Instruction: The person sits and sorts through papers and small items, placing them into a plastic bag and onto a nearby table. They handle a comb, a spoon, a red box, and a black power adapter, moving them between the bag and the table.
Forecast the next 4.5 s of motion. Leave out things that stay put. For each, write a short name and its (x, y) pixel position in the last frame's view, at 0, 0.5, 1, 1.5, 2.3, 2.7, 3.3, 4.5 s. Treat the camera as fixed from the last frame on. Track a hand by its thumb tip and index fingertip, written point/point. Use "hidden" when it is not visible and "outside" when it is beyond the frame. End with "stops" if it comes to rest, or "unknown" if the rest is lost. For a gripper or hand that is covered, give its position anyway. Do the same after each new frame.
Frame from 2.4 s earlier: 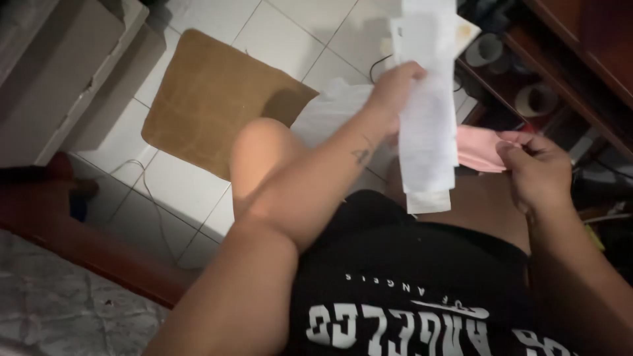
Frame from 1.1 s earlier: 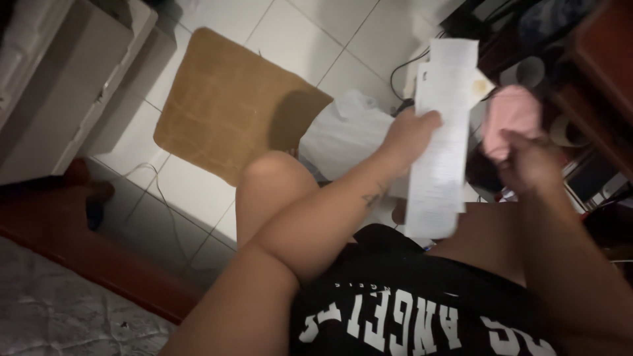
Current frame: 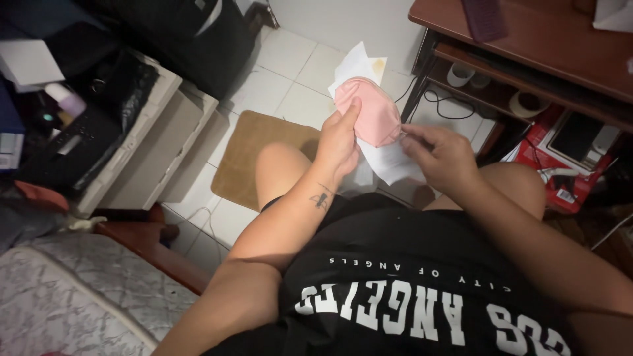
stack of white receipts: (374, 133) (395, 159) (370, 145) (376, 120) (369, 129) (372, 137) (363, 109) (369, 114)
pink zip pouch: (369, 111) (388, 119) (386, 97) (401, 126) (389, 122) (396, 126) (404, 108) (400, 121)
white plastic bag: (391, 178) (429, 177) (421, 177) (419, 177) (416, 183) (419, 182) (401, 182) (404, 183)
left hand: (356, 101)/(368, 97) (398, 136)/(405, 122) (371, 109)/(368, 108) (394, 138)/(393, 135) (383, 129)/(389, 133) (382, 130)/(385, 131) (376, 121)/(373, 126) (380, 130)/(379, 135)
right hand: (405, 144)/(405, 127) (423, 109)/(421, 105) (419, 79)/(415, 79) (401, 101)/(400, 100) (394, 136)/(390, 119) (405, 121)/(404, 112) (418, 115)/(423, 90) (406, 138)/(394, 112)

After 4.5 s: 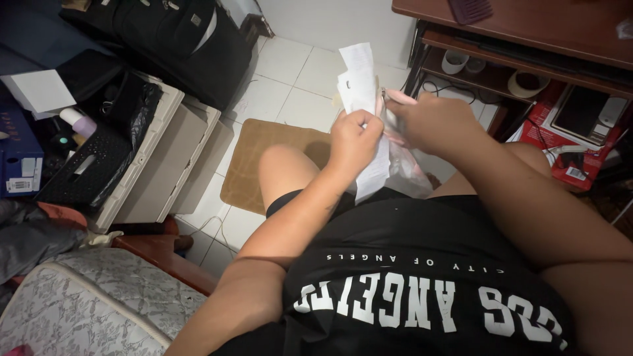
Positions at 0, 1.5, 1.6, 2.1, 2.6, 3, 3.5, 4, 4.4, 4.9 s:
stack of white receipts: (364, 107) (363, 89) (369, 64) (567, 60) (556, 133) (526, 124) (488, 100) (477, 110) (420, 105) (382, 103)
pink zip pouch: (396, 111) (375, 95) (384, 96) (569, 129) outside outside outside hidden hidden hidden
white plastic bag: (405, 173) (377, 164) (376, 164) (502, 190) (474, 189) (464, 182) (440, 173) (416, 171) (389, 175) (403, 169)
left hand: (376, 122)/(376, 126) (357, 68)/(368, 73) (362, 62)/(376, 66) (557, 89)/(558, 95) (570, 113)/(568, 114) (534, 99)/(535, 101) (481, 88)/(490, 76) (460, 128)/(472, 123) (400, 113)/(386, 83) (382, 97)/(391, 94)
right hand: (404, 128)/(390, 103) (418, 136)/(415, 126) (411, 154)/(407, 146) (554, 169)/(553, 152) outside outside outside (515, 135)/(514, 111) (436, 100)/(430, 98) (629, 39)/outside

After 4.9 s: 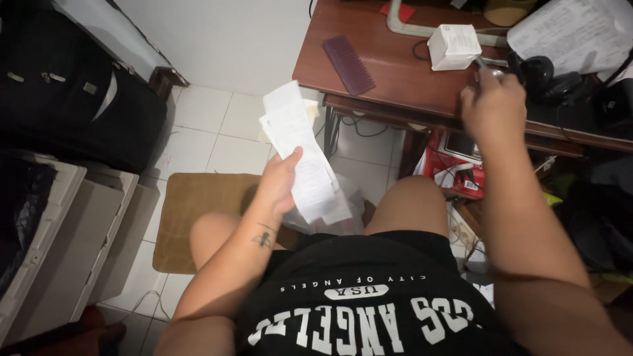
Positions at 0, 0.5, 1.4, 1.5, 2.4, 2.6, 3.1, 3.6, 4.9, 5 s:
stack of white receipts: (302, 153) (266, 231) (258, 153) (274, 154) (271, 171) (287, 180) (303, 160) (280, 181) (294, 144) (292, 142)
white plastic bag: (331, 210) (324, 211) (274, 231) (273, 222) (340, 193) (337, 204) (343, 200) (269, 215) (261, 220) (261, 217)
printed paper sheet: (574, 35) (574, 35) (574, 35) (574, 35) (574, 35) (574, 35) (468, 6) (312, 153) (313, 104) (301, 83)
left hand: (300, 149)/(308, 143) (275, 213)/(269, 209) (240, 128)/(254, 120) (257, 134)/(270, 125) (252, 152)/(264, 147) (275, 158)/(284, 147) (292, 135)/(260, 98) (241, 99)/(275, 96) (286, 150)/(283, 134) (287, 149)/(280, 118)
right hand: (469, 89)/(479, 73) (437, 106)/(431, 103) (310, 168)/(303, 166) (297, 179)/(292, 176) (499, 73)/(526, 34) (582, 0)/outside (479, 15)/outside (335, 151)/(316, 123) (316, 115)/(311, 111) (313, 114)/(305, 111)

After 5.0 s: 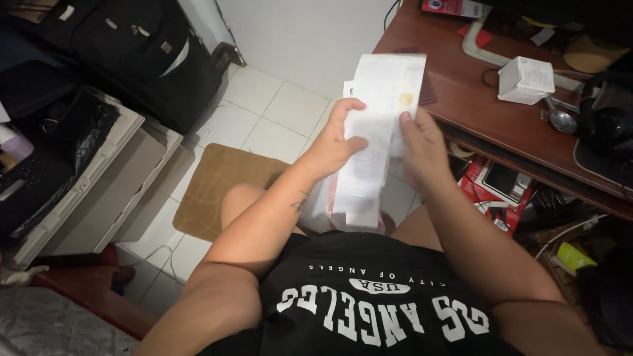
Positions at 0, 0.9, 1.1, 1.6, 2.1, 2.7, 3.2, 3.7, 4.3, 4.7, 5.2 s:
stack of white receipts: (371, 138) (387, 125) (382, 125) (369, 117) (452, 56) (447, 53) (452, 59) (471, 56) (507, 73) stops
white plastic bag: (321, 203) (339, 198) (336, 198) (341, 205) (361, 184) (403, 184) (400, 191) (408, 192) (364, 201) (366, 201) (370, 202)
purple comb: (426, 84) (426, 84) (426, 84) (413, 68) (484, 82) (435, 43) (426, 76) (427, 69) (428, 81) stops
small white box: (525, 81) (525, 81) (525, 81) (525, 81) (525, 81) (525, 81) (525, 81) (525, 81) (528, 87) (499, 51) (429, 41)
printed paper sheet: (405, 84) (353, 60) hidden hidden hidden hidden hidden hidden hidden hidden hidden
left hand: (364, 144)/(367, 113) (354, 114)/(359, 105) (359, 120)/(366, 110) (351, 117)/(355, 106) (410, 61)/(403, 19) (431, 85)/(401, 58) (445, 129)/(441, 142) (458, 131)/(456, 143) (332, 201)/(324, 196) (354, 169)/(351, 172) (357, 176)/(355, 184)
right hand: (401, 117)/(392, 112) (382, 137)/(377, 108) (383, 132)/(379, 109) (399, 75)/(407, 49) (480, 104)/(477, 83) (438, 82)/(438, 48) (421, 114)/(422, 84) (440, 95)/(421, 74) (526, 98)/(535, 62) (514, 40)/(513, 23) (441, 27)/(443, 33)

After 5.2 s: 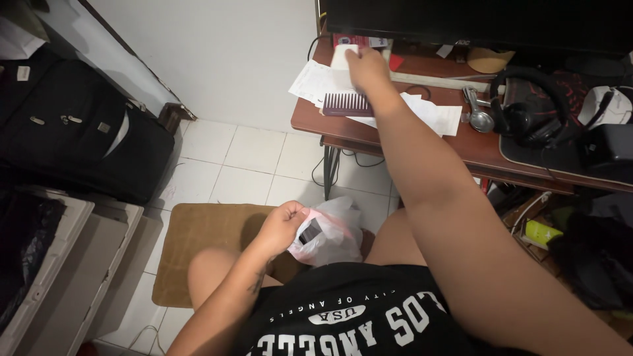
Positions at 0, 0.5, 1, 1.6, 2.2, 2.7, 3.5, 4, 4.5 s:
white plastic bag: (326, 232) (320, 229) (318, 229) (309, 229) (307, 225) (308, 229) (307, 225) (309, 226) (323, 243)
metal spoon: (478, 114) (457, 94) (433, 72) (348, 99) (345, 89) stops
red and white card: (358, 41) (358, 41) (358, 41) (358, 41) (358, 41) (358, 41) (325, 41) (351, 41) (403, 124)
left hand: (307, 211)/(308, 218) (293, 199)/(299, 203) (292, 199)/(298, 205) (285, 197)/(293, 202) (285, 196)/(293, 203) (284, 197)/(291, 199) (283, 197)/(291, 201) (287, 198)/(296, 203) (322, 196)/(321, 185)
right hand: (349, 50)/(354, 54) (463, 105)/(470, 96) (464, 65)/(458, 41) (357, 94)/(351, 82) (367, 56)/(372, 45) (378, 67)/(380, 55) (359, 45)/(373, 31) (377, 49)/(376, 43) (398, 143)/(432, 114)

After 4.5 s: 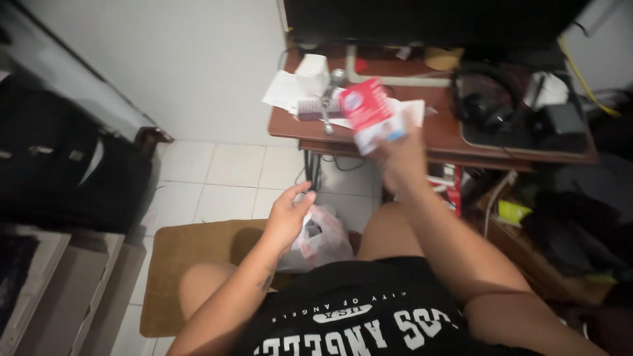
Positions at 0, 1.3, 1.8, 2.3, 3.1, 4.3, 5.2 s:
white plastic bag: (318, 240) (379, 238) (384, 240) (382, 236) (343, 236) (320, 237) (312, 232)
red and white card: (374, 116) outside outside outside hidden hidden hidden
left hand: (312, 196)/(311, 186) (441, 209)/(436, 207) (438, 203)/(434, 201) (437, 204)/(432, 199) (359, 212)/(362, 194) (303, 207)/(307, 209) (303, 205)/(306, 208)
right hand: (377, 139)/(405, 110) outside outside outside outside (433, 74)/(435, 71) (377, 60)/(375, 49)

